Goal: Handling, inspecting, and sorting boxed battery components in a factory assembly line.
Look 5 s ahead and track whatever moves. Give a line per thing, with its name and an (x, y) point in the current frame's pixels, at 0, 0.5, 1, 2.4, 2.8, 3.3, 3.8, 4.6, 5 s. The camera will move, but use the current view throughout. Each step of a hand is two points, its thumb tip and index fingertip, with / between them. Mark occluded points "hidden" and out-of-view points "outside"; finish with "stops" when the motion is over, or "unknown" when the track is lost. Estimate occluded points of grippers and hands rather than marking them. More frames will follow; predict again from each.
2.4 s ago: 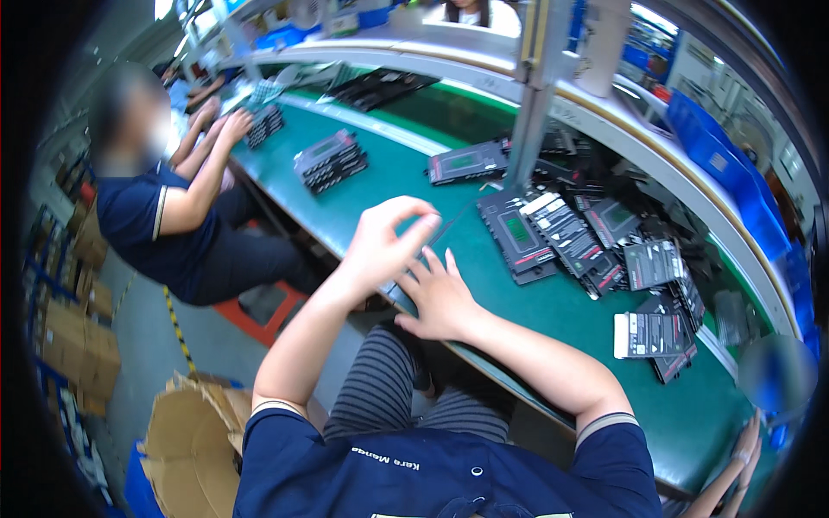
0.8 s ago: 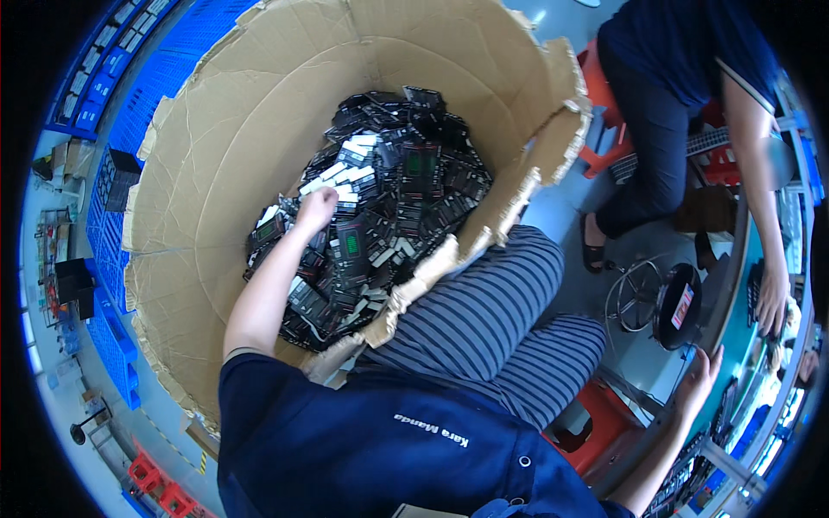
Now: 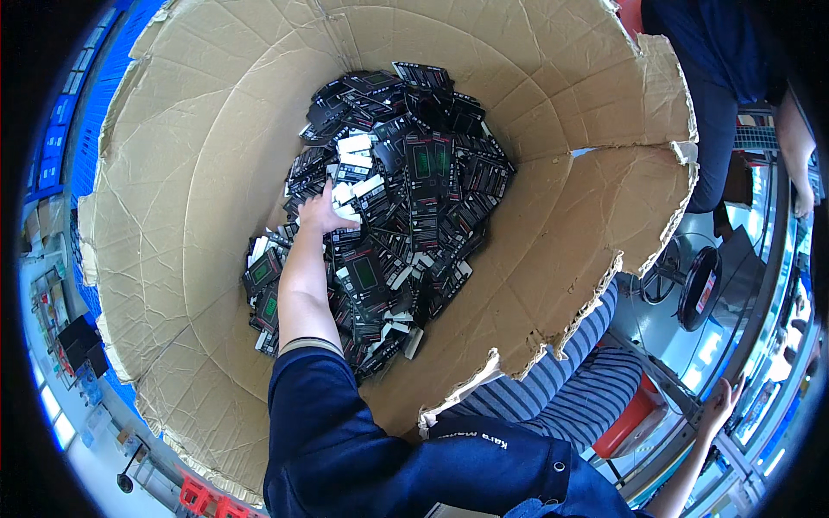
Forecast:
small bunch of black battery boxes: (352, 203) (377, 212) (367, 222) (671, 499) (671, 499) hidden hidden hidden hidden
left hand: (357, 230)/(329, 179) (392, 235)/(371, 193) (379, 238)/(368, 214) (693, 497)/(701, 474) (360, 230)/(362, 209) (381, 312)/(357, 256) (380, 304)/(387, 255) (434, 257)/(418, 226) (462, 268)/(458, 237)
right hand: (721, 402)/(725, 380) (720, 401)/(724, 379) (719, 393)/(722, 376) (665, 458)/(671, 453) (674, 467)/(685, 446) (706, 454)/(713, 437) (717, 427)/(717, 423) (714, 431)/(713, 428) (715, 431)/(711, 430)

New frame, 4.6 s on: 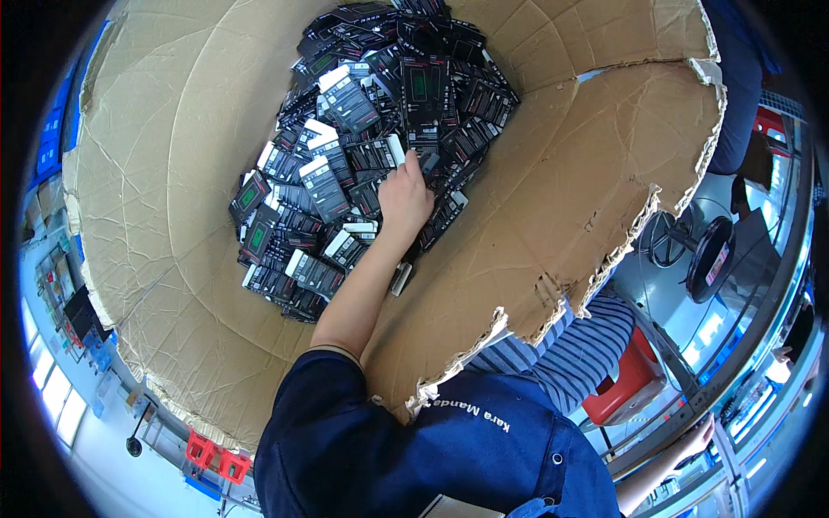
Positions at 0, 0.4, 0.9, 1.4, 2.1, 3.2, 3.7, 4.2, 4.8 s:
left hand: (424, 186)/(407, 154) (457, 202)/(453, 169) (443, 205)/(445, 163) (444, 207)/(436, 163) (433, 198)/(440, 169) (444, 195)/(442, 179) (448, 216)/(436, 170) (444, 208)/(435, 174) (418, 185)/(397, 138)

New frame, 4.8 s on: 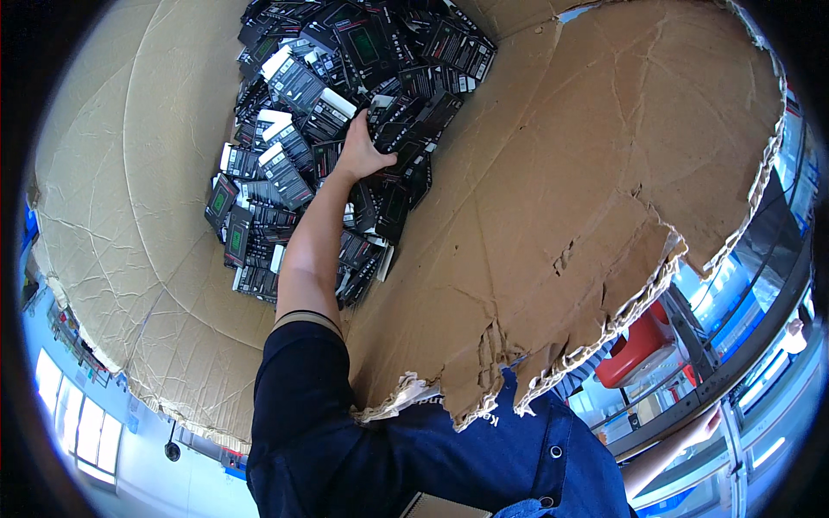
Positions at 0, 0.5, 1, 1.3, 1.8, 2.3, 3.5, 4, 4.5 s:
large bunch of black battery boxes: (398, 132) (403, 142) (408, 129) (329, 150) hidden (658, 492) (642, 479) stops
black battery box: hidden hidden hidden hidden (634, 444) (634, 444) (634, 444) (634, 444) (598, 463)
battery in clear blister tray: hidden hidden hidden hidden (565, 480) (565, 480) (565, 480) (584, 464) (585, 462)
left hand: (392, 154)/(362, 106) (410, 160)/(384, 112) (411, 175)/(388, 127) (354, 199)/(300, 148) unknown
right hand: (719, 402)/(716, 400) (719, 400)/(717, 399) (717, 398)/(715, 396) (714, 382)/(713, 381) (689, 397)/(698, 391) (540, 470)/(536, 453) (582, 477)/(580, 475) (575, 459)/(577, 463) (577, 457)/(579, 462)

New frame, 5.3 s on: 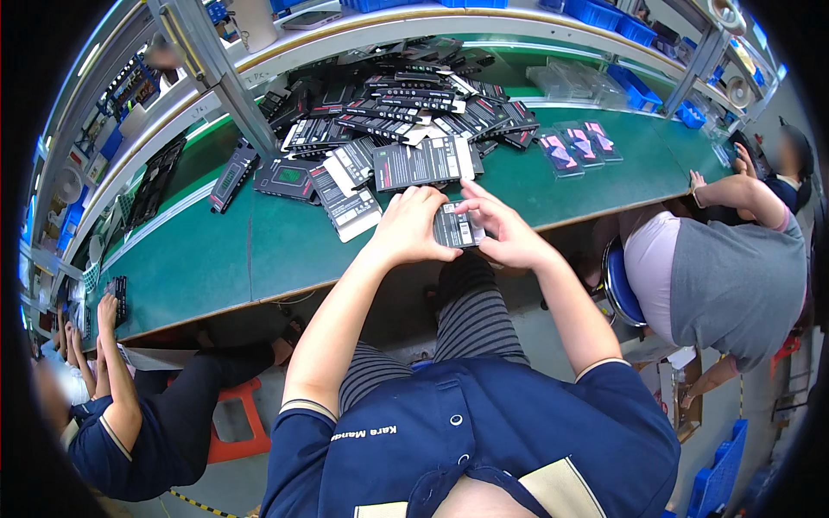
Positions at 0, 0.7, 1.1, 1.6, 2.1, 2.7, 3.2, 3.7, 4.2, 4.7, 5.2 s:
black battery box: (446, 225) (414, 209) (376, 234) (260, 269) (260, 269) (260, 269) (260, 269) hidden hidden hidden hidden
black battery box: (422, 162) (422, 162) (422, 162) (440, 230) (450, 221) (418, 204) (415, 203) (254, 274) stops
black battery box: (345, 203) (345, 203) (345, 203) (345, 203) (345, 203) (345, 203) (345, 203) (353, 207) (412, 224) (422, 236) (416, 243)
battery in clear blister tray: (558, 153) (558, 153) (558, 153) (558, 153) (524, 201) hidden hidden hidden hidden hidden hidden
battery in clear blister tray: (582, 145) (582, 145) (582, 145) (582, 145) (582, 145) (582, 145) (582, 145) (582, 145) (566, 148) (556, 187) (461, 233)
left hand: (454, 250)/(440, 195) (397, 173)/(384, 173) (354, 228)/(342, 206) (411, 263)/(393, 217) (467, 252)/(457, 204) (436, 185)/(396, 176) (395, 179)/(387, 174) (269, 264)/(241, 237) (428, 250)/(411, 210) (435, 261)/(419, 209) (432, 267)/(419, 214)
right hand: (487, 240)/(465, 208) (429, 175)/(438, 166) (400, 267)/(407, 263) (481, 208)/(459, 181) (522, 224)/(535, 195) (440, 173)/(425, 166) (419, 201)/(437, 180) (373, 278)/(368, 240) (561, 168)/(573, 158) (543, 207)/(564, 201) (477, 252)/(450, 206)

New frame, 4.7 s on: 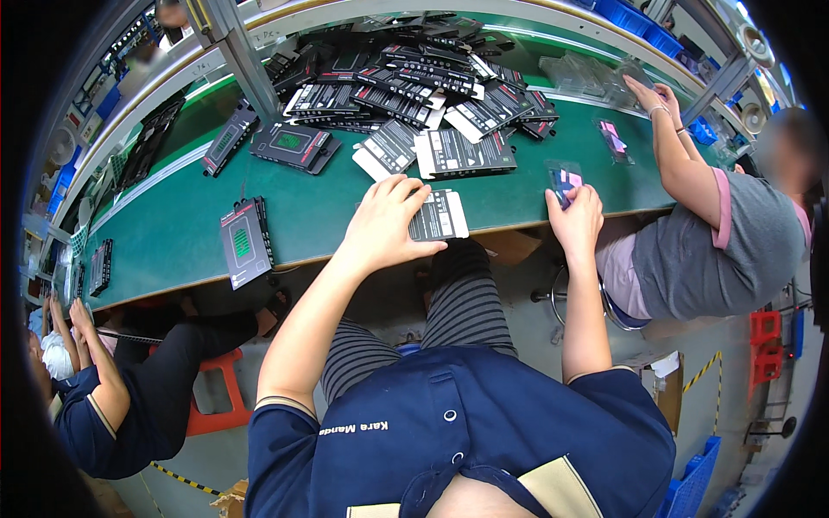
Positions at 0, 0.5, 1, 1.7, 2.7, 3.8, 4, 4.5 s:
black battery box: (426, 216) (419, 223) (385, 198) (374, 208) (374, 207) (235, 249) stops
black battery box: (387, 150) (387, 150) (387, 150) (387, 150) (387, 150) (382, 207) (396, 236) (440, 201)
battery in clear blister tray: (566, 183) (463, 220) hidden hidden hidden hidden hidden hidden
battery in clear blister tray: (614, 141) (614, 141) (614, 141) (614, 141) (614, 141) (614, 141) (614, 141) (564, 155)
left hand: (436, 243)/(425, 188) (433, 250)/(424, 193) (422, 197)/(358, 158) (360, 184)/(336, 179) (346, 161)/(341, 160) (381, 269)/(388, 204) (370, 279)/(411, 229) (469, 226)/(440, 175)
right hand: (551, 201)/(573, 198) (481, 239)/(458, 188) (410, 157)/(393, 148) (377, 208)/(397, 168) (382, 205)/(400, 171) (391, 275)/(400, 256) (496, 190)/(507, 202) (555, 174)/(566, 163)

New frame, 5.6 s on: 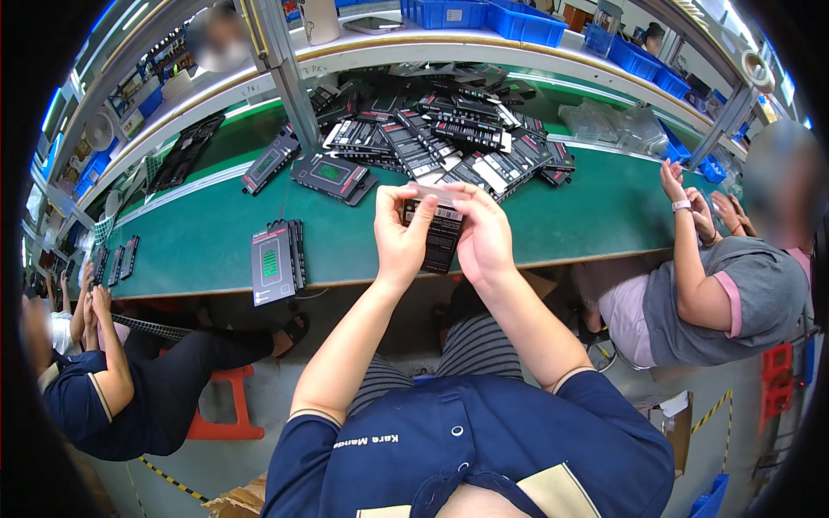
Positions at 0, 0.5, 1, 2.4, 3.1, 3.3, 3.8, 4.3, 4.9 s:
black battery box: (437, 231) (432, 221) (427, 216) (432, 224) (433, 225) (433, 224) (434, 224) (439, 229) (431, 270)
left hand: (431, 199)/(413, 196) (422, 186)/(413, 188) (406, 179)/(392, 174) (420, 190)/(406, 190) (417, 194)/(402, 190) (418, 195)/(405, 194) (419, 200)/(404, 198) (457, 246)/(413, 190) (446, 287)/(436, 224)
right hand: (455, 203)/(446, 185) (452, 191)/(434, 176) (437, 183)/(432, 173) (448, 196)/(455, 191) (452, 193)/(456, 190) (452, 189)/(457, 186) (454, 194)/(458, 188) (453, 223)/(464, 210) (465, 250)/(461, 224)

